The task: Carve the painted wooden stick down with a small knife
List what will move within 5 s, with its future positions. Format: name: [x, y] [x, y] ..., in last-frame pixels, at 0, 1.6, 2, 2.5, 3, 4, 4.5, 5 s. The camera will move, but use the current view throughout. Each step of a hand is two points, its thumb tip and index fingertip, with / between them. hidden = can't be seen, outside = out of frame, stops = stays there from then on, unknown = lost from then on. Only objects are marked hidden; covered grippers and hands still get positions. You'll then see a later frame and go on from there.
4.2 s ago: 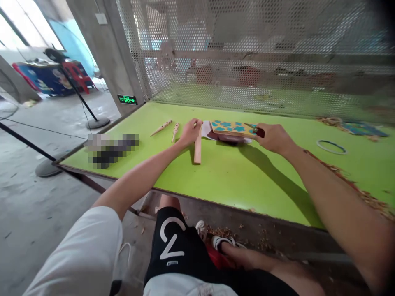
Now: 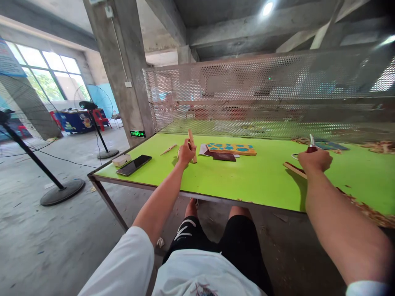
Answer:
flat wooden stick: [193, 146] [209, 138] [212, 139] [203, 145] [203, 150] [207, 152] [207, 151] [210, 166]
small knife with dark red handle: [312, 146] hidden [234, 144] [228, 151] [220, 157] [219, 159] [222, 158] [226, 157]
left hand: [195, 146]/[193, 142] [211, 143]/[211, 143] [209, 142]/[213, 138] [203, 139]/[203, 137] [203, 143]/[202, 136] [207, 144]/[207, 131] [201, 140]/[197, 134] [206, 166]/[207, 162]

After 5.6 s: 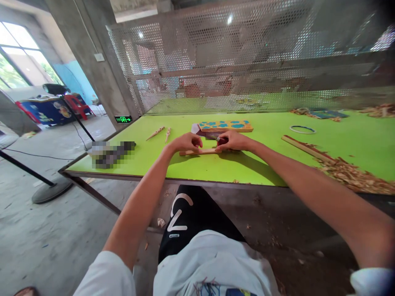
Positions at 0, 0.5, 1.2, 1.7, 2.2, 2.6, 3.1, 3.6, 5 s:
flat wooden stick: [201, 152] [201, 152] [201, 152] [201, 149] [198, 145] [195, 134] [198, 135] [197, 135] [194, 125]
small knife with dark red handle: [219, 141] [220, 140] [219, 140] [219, 139] [219, 140] [218, 140] [216, 142] [216, 143] [206, 127]
left hand: [200, 153]/[200, 149] [201, 146]/[199, 144] [194, 142]/[193, 142] [193, 148]/[188, 146] [188, 138]/[183, 138] [182, 122]/[180, 118] [188, 117]/[187, 114] [185, 112]/[188, 113] [202, 122]/[198, 125]
right hand: [216, 150]/[219, 149] [215, 148]/[218, 148] [216, 147]/[218, 148] [214, 147]/[218, 148] [214, 150]/[219, 147] [213, 148]/[220, 147] [212, 147]/[218, 148] [212, 149]/[221, 149] [204, 130]/[206, 128]

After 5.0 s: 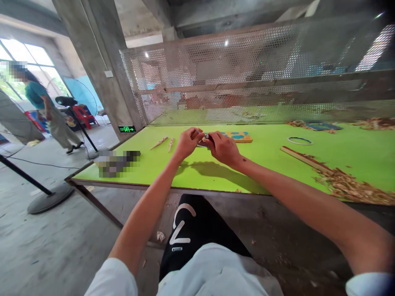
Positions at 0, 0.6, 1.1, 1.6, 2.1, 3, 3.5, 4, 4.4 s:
small knife with dark red handle: [209, 138] [206, 140] [213, 134] [211, 137] [210, 138] [223, 130] [217, 136] [217, 139] [219, 140]
left hand: [205, 134]/[201, 136] [204, 136]/[197, 142] [203, 130]/[190, 140] [207, 133]/[191, 139] [208, 137]/[201, 138] [209, 129]/[192, 139] [206, 132]/[192, 142] [200, 132]/[188, 144] [199, 132]/[192, 144]
right hand: [207, 141]/[208, 139] [206, 142]/[208, 140] [212, 136]/[213, 136] [210, 141]/[209, 138] [208, 142]/[208, 138] [221, 130]/[222, 129] [216, 139]/[217, 136] [215, 141]/[217, 139] [219, 144]/[217, 141]

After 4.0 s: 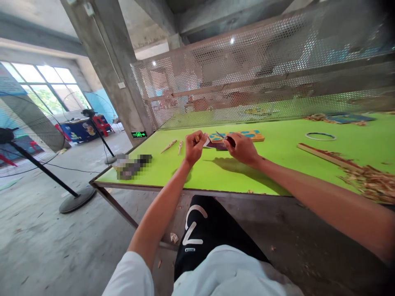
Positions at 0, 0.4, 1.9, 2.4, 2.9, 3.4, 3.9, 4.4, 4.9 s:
flat wooden stick: [202, 140] [202, 138] [203, 144] [201, 146] [202, 144] [202, 147] stops
small knife with dark red handle: [226, 139] [228, 140] hidden [227, 142] [227, 153] [219, 151] [212, 153] stops
left hand: [208, 133]/[197, 145] [207, 133]/[201, 146] [216, 144]/[212, 147] [208, 147]/[212, 144] [190, 132]/[186, 129] [205, 129]/[202, 124] [209, 130]/[206, 125] stops

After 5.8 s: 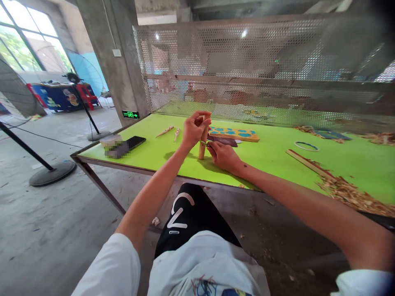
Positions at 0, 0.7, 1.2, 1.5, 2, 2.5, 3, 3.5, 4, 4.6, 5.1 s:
right hand: [208, 148]/[207, 147] [211, 150]/[211, 154] [211, 151]/[212, 156] [211, 150]/[212, 155] [210, 150]/[210, 151] [210, 154]/[212, 156] [207, 148]/[209, 148] [208, 154]/[211, 154] [210, 153]/[212, 154] [207, 152]/[209, 152] [210, 154]/[212, 156]

